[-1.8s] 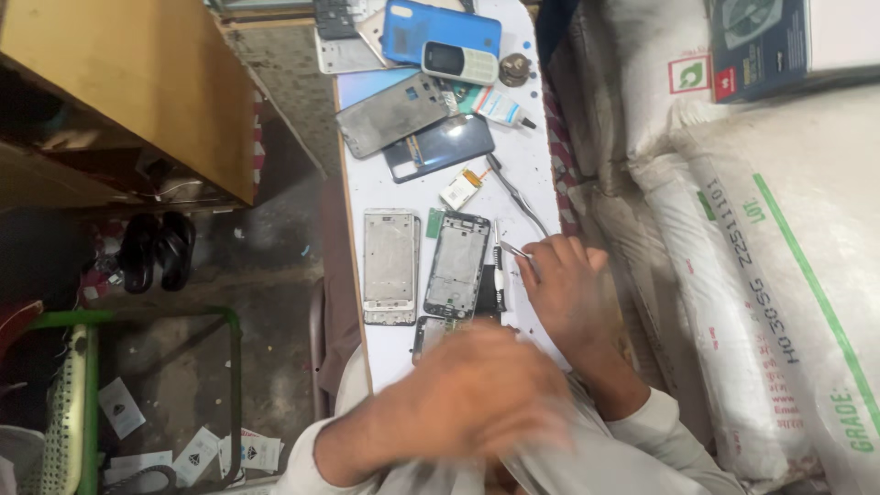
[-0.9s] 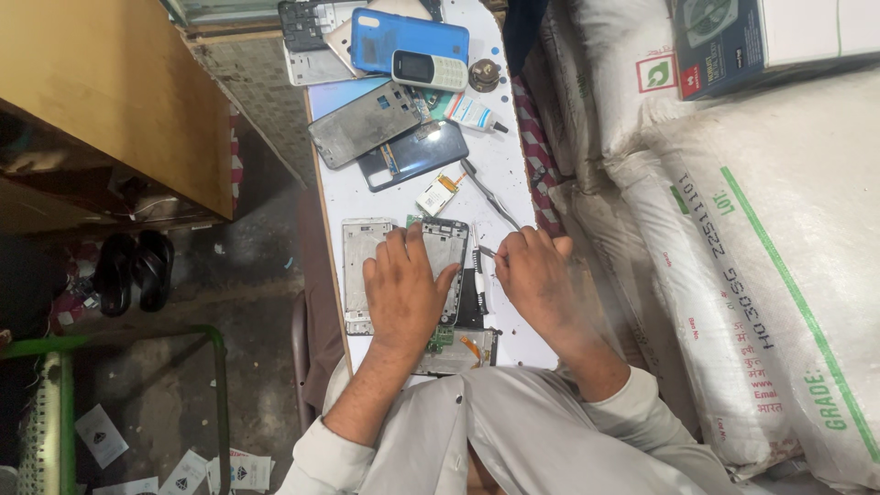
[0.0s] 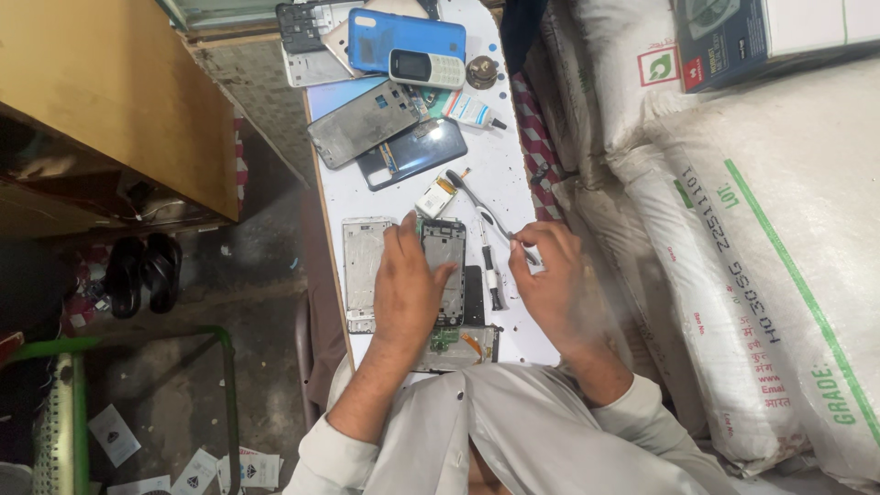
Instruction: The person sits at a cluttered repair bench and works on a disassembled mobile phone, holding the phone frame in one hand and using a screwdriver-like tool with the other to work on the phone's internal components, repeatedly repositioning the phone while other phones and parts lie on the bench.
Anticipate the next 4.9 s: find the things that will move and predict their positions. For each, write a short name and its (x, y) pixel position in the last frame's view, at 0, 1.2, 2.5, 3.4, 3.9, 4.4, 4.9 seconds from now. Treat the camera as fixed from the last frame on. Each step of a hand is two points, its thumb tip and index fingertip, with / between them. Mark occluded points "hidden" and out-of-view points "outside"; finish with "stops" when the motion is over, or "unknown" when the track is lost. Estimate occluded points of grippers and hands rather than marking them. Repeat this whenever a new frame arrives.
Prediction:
black phone frame with grey metal plate: (444, 268) (394, 288) (415, 289) (415, 286) (410, 285) stops
left hand: (455, 265)/(410, 213) (398, 263)/(403, 228) (416, 270)/(419, 236) (418, 267)/(421, 233) (408, 256)/(417, 235) (399, 254)/(410, 235) (401, 258)/(411, 237)
right hand: (513, 249)/(520, 241) (425, 251)/(422, 242) (448, 251)/(444, 243) (447, 245)/(444, 236) (439, 239)/(431, 233) (434, 243)/(428, 237) (434, 243)/(426, 240)

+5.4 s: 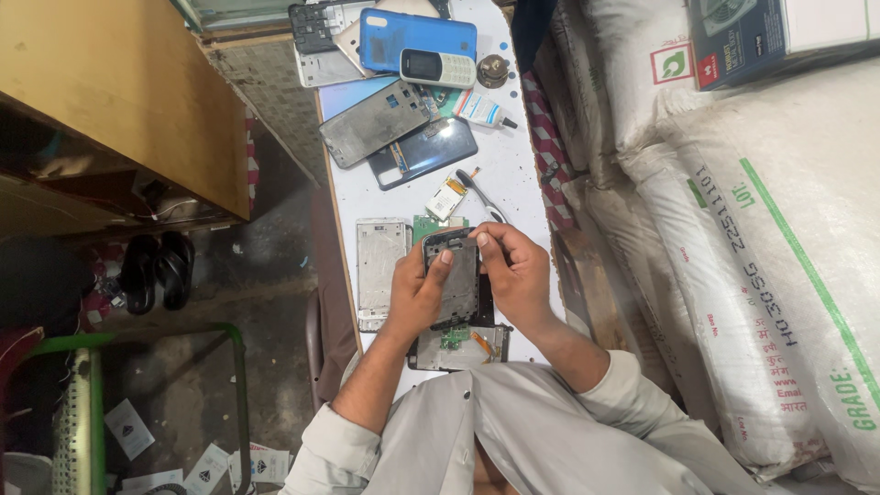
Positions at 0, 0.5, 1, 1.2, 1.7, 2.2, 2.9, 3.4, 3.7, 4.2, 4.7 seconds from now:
black phone frame with grey metal plate: (452, 278) (444, 276) (443, 270) (445, 270) (439, 272) (435, 274) (451, 277) (448, 301) (446, 304) stops
black and white screwdriver: hidden (499, 278) (499, 278) (499, 278) (499, 278) (504, 288) (510, 278) (509, 309) (509, 315) stops
small flat metal blade: hidden (506, 208) (505, 190) (502, 197) (496, 219) stops
left hand: (449, 251)/(456, 233) (430, 248)/(445, 231) (429, 238)/(443, 221) (431, 238)/(448, 225) (424, 242)/(441, 228) (420, 244)/(436, 233) (447, 248)/(457, 228) (444, 275)/(451, 250) (441, 278)/(447, 258) (442, 279)/(443, 255) (445, 283)/(448, 263)
right hand: (480, 237)/(471, 238) (518, 217)/(514, 206) (504, 192)/(506, 183) (498, 199)/(498, 187) (491, 266)/(498, 258) (498, 271)/(483, 257) (487, 268)/(488, 249) (484, 293)/(482, 278) (482, 297)/(485, 286) stops

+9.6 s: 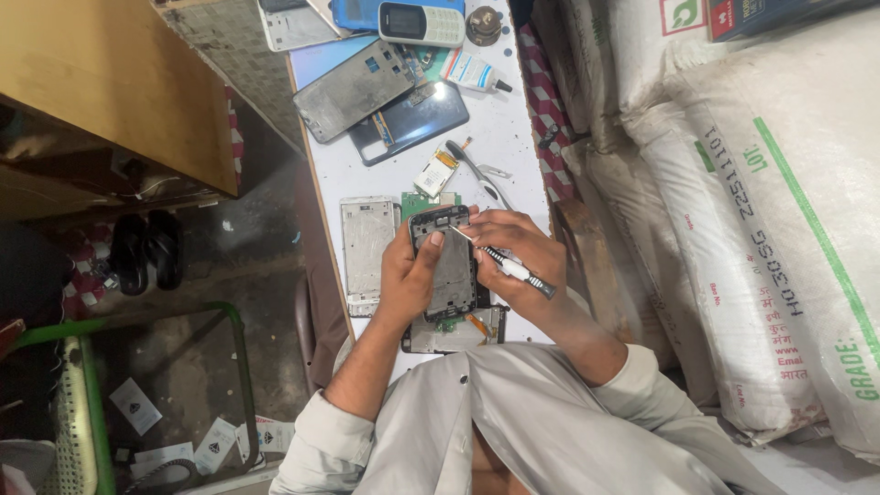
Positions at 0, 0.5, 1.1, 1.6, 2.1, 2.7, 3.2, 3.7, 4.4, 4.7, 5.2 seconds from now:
black and white screwdriver: (512, 267) (516, 259) (508, 262) (511, 259) (501, 260) (507, 259) (505, 262) (510, 264) (499, 277) (493, 279) (500, 280)
right hand: (482, 251)/(472, 234) (483, 245)/(481, 232) (476, 248)/(468, 231) (479, 244)/(475, 231) (470, 250)/(460, 231) (475, 243)/(474, 230) (474, 247)/(466, 232) (477, 247)/(472, 236) (471, 253)/(467, 246) stops

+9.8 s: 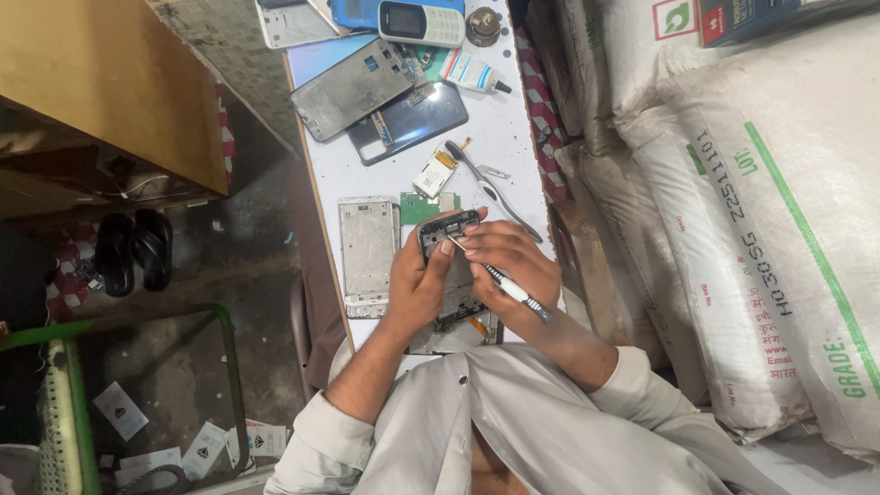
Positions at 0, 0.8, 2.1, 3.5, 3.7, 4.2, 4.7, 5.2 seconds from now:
black phone frame with grey metal plate: (454, 267) (455, 264) (452, 262) (456, 275) (455, 279) (447, 306) (447, 324) (448, 299)
black and white screwdriver: (507, 285) (506, 281) (503, 279) (508, 252) (508, 256) (509, 278) (504, 302) (562, 239)
left hand: (447, 242)/(454, 220) (449, 239)/(455, 215) (446, 238)/(451, 213) (458, 260)/(467, 218) (458, 263)/(470, 222) (456, 279)/(468, 251) (463, 292)/(474, 260) (448, 277)/(467, 230)
right hand: (476, 262)/(474, 251) (475, 260)/(473, 249) (472, 257)/(470, 247) (473, 251)/(466, 230) (484, 245)/(472, 236) (487, 268)/(476, 258) (486, 283)/(477, 266) (533, 210)/(533, 208)

